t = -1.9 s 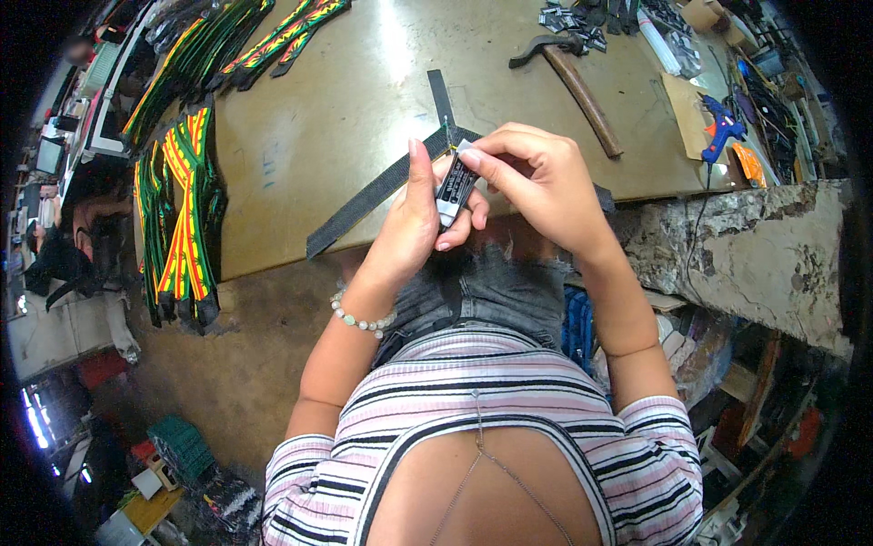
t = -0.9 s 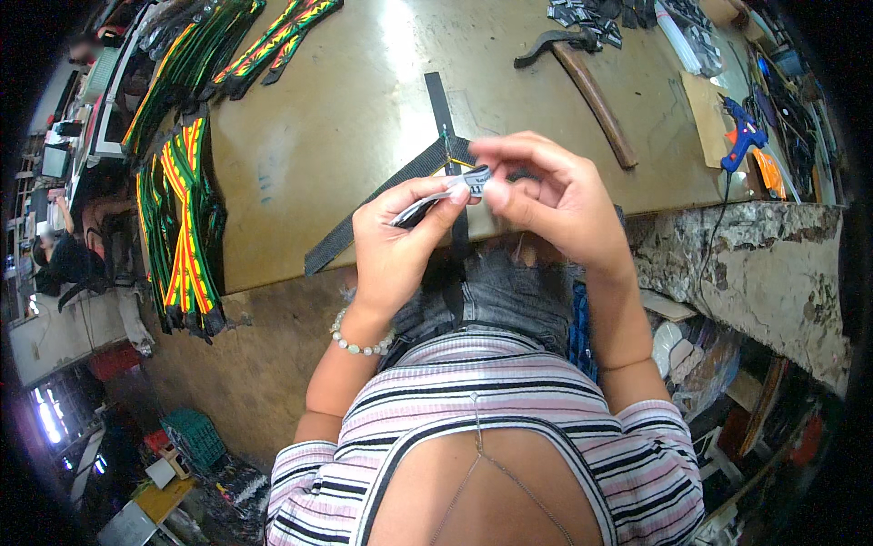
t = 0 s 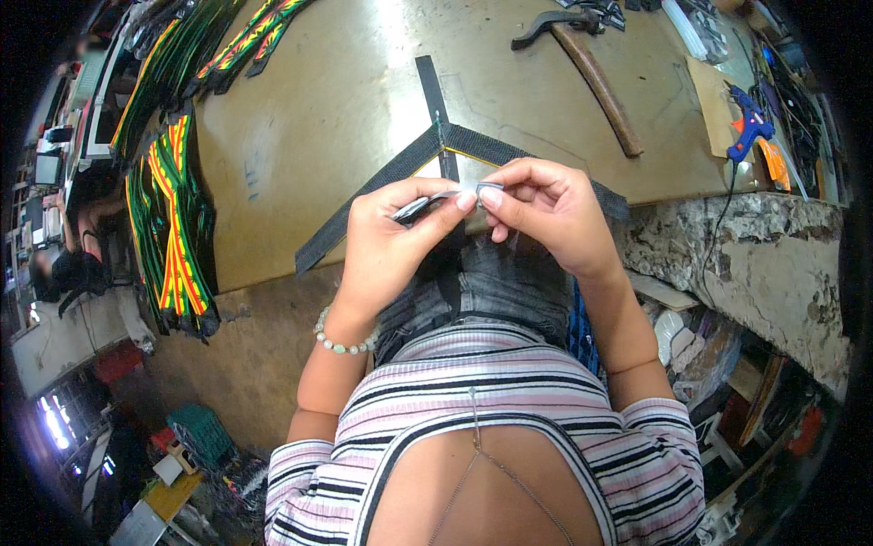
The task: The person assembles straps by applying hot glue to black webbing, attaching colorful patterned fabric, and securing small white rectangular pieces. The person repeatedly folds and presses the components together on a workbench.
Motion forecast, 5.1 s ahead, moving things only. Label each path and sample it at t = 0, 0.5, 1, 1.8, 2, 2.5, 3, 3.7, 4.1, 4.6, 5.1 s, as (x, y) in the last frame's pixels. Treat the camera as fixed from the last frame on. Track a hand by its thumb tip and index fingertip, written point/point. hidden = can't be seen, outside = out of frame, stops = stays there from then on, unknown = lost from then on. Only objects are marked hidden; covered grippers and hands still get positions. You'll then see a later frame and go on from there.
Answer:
stack of black-and-white labels: (417, 207) (409, 155) (398, 136) (411, 170) (409, 150) (420, 147) (446, 156) (371, 156) (428, 133) (367, 188) (375, 225)
small white label: (480, 192) (456, 148) (450, 137) (449, 138) (457, 136) (464, 140) (464, 140) (464, 140) (457, 133) (426, 118) hidden
black V-shaped strap assembly: (443, 134) (443, 134) (443, 135) (444, 140) (443, 136) (445, 139) (451, 136) (441, 142) (440, 134) (409, 119) hidden
wooden-handled hammer: (591, 72) (591, 72) (591, 72) (591, 72) (591, 72) (591, 72) (591, 72) (497, 137) (586, 69) (595, 95) (595, 95)
left hand: (463, 202)/(463, 192) (444, 154)/(424, 157) (437, 133)/(403, 137) (433, 166)/(427, 153) (429, 152)/(418, 142) (432, 155)/(416, 140) (448, 158)/(445, 120) (381, 127)/(391, 126) (461, 140)/(416, 127) (388, 162)/(388, 148) (385, 194)/(399, 190)
right hand: (489, 196)/(474, 186) (466, 153)/(471, 153) (453, 141)/(476, 141) (459, 144)/(476, 144) (454, 140)/(476, 139) (442, 91)/(428, 89) (521, 24)/(526, 3) (488, 181)/(520, 162) (596, 93)/(616, 88) (451, 124)/(461, 103) unknown

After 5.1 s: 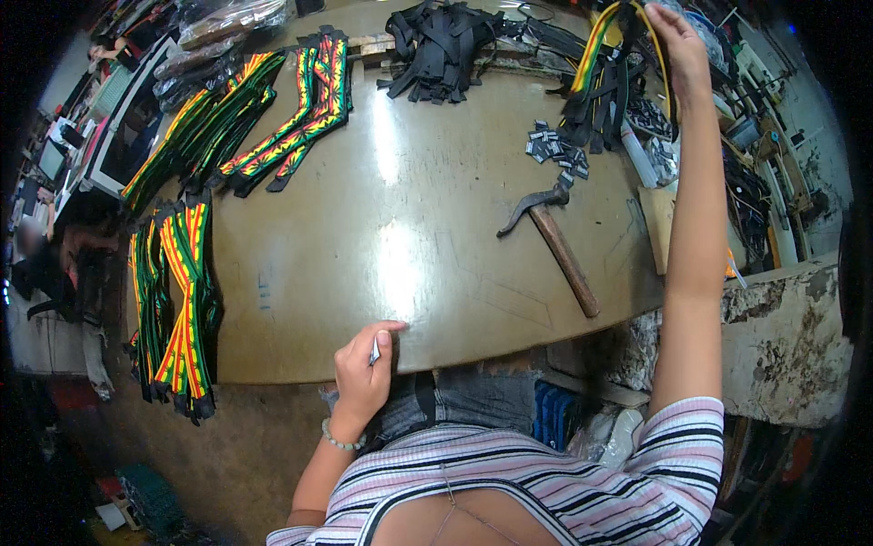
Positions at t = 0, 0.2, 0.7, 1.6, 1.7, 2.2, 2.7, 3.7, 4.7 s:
stack of black-and-white labels: (374, 352) (381, 349) (417, 241) (472, 93) (476, 82) (380, 338) (416, 355) (417, 372) (419, 374)
black V-shaped strap assembly: (625, 30) (657, 46) (572, 44) (572, 44) (572, 44) hidden hidden hidden hidden
black webbing strip: hidden hidden hidden (476, 49) (484, 74) (445, 232) (423, 222) (429, 240) (433, 233)
blue hot glue gun: (693, 235) (693, 235) (693, 235) (693, 235) (693, 235) (693, 235) (693, 235) (695, 200) (469, 205)
left hand: (385, 329)/(394, 325) (391, 330)/(399, 328) (335, 275)/(347, 260) (497, 75)/(478, 75) (498, 85)/(485, 96) (414, 330)/(413, 335) (432, 349)/(421, 345) (436, 368)/(431, 351) (437, 372)/(432, 355)
right hand: (650, 13)/(647, 7) (663, 13)/(665, 5) (658, 349)/(643, 355) (510, 350)/(513, 351) (518, 373)/(519, 375) (417, 281)/(402, 300) (397, 157)/(421, 150) (678, 208)/(700, 204) (475, 218)/(486, 177)

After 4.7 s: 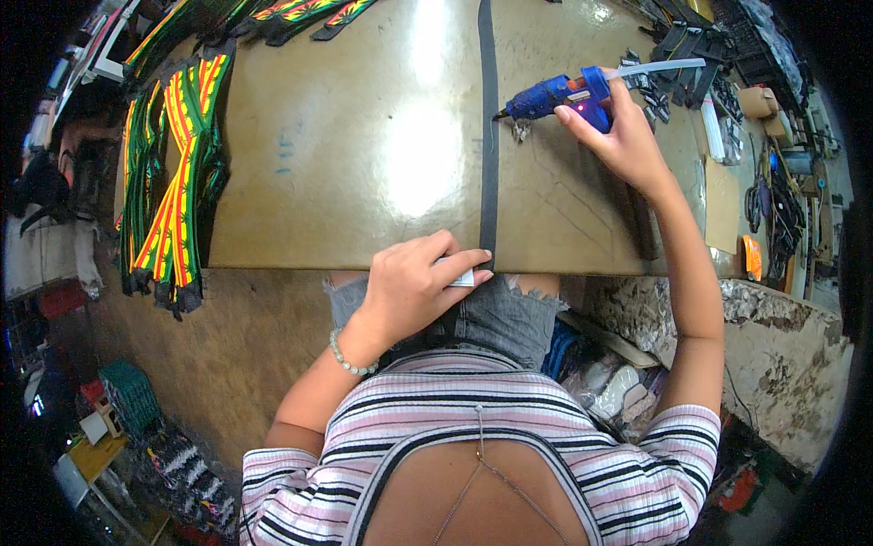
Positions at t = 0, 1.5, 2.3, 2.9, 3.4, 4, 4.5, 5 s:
stack of black-and-white labels: (461, 277) (399, 161) (447, 149) (465, 155) (460, 146) (462, 146) (458, 144) (451, 152)
blue hot glue gun: (562, 100) (746, 224) (746, 224) (746, 224) (750, 198) (570, 117) (575, 188) (742, 218)
colorful leaf-patterned strap: hidden (592, 49) (491, 141) (492, 140) (489, 138) (491, 140) (491, 138) (488, 145)
left hand: (482, 278)/(482, 257) (471, 57)/outside (469, 144)/(445, 141) (457, 154)/(486, 137) (467, 149)/(469, 129) (467, 153)/(465, 136) (464, 150)/(465, 133) (458, 156)/(460, 136)
right hand: (562, 117)/(580, 79) (611, 87)/(519, 89) (505, 148)/(512, 135) (568, 148)/(567, 123) (737, 188)/(742, 201) (560, 133)/(585, 109) (589, 184)/(598, 159) (736, 208)/(730, 221)

